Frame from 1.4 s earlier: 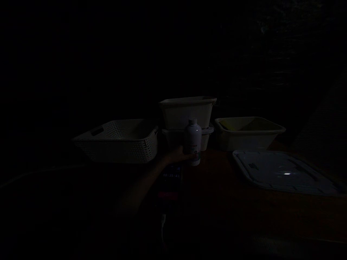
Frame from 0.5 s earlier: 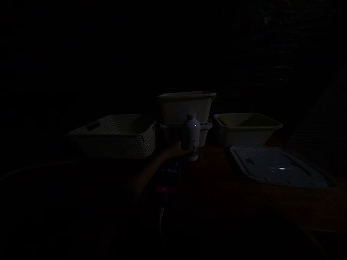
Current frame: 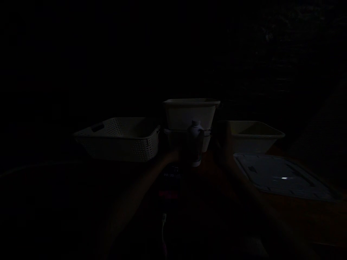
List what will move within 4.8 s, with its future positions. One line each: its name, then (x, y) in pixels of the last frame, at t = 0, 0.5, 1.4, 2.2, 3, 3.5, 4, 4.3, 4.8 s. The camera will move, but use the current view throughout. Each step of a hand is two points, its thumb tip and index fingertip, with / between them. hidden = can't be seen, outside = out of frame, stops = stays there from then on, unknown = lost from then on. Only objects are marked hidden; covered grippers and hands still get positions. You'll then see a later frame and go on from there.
right hand: (214, 128)/(212, 128) (190, 144)/(201, 124) (192, 143)/(200, 125) (197, 141)/(202, 122) (196, 141)/(202, 122) (196, 141)/(202, 123) (195, 141)/(202, 122) (198, 138)/(202, 122) (205, 133)/(201, 123)

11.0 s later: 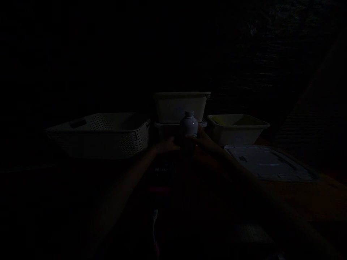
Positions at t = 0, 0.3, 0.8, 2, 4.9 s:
right hand: (187, 137)/(188, 120) (185, 139)/(189, 119) (188, 134)/(189, 119) (191, 130)/(188, 119) (193, 129)/(191, 116)

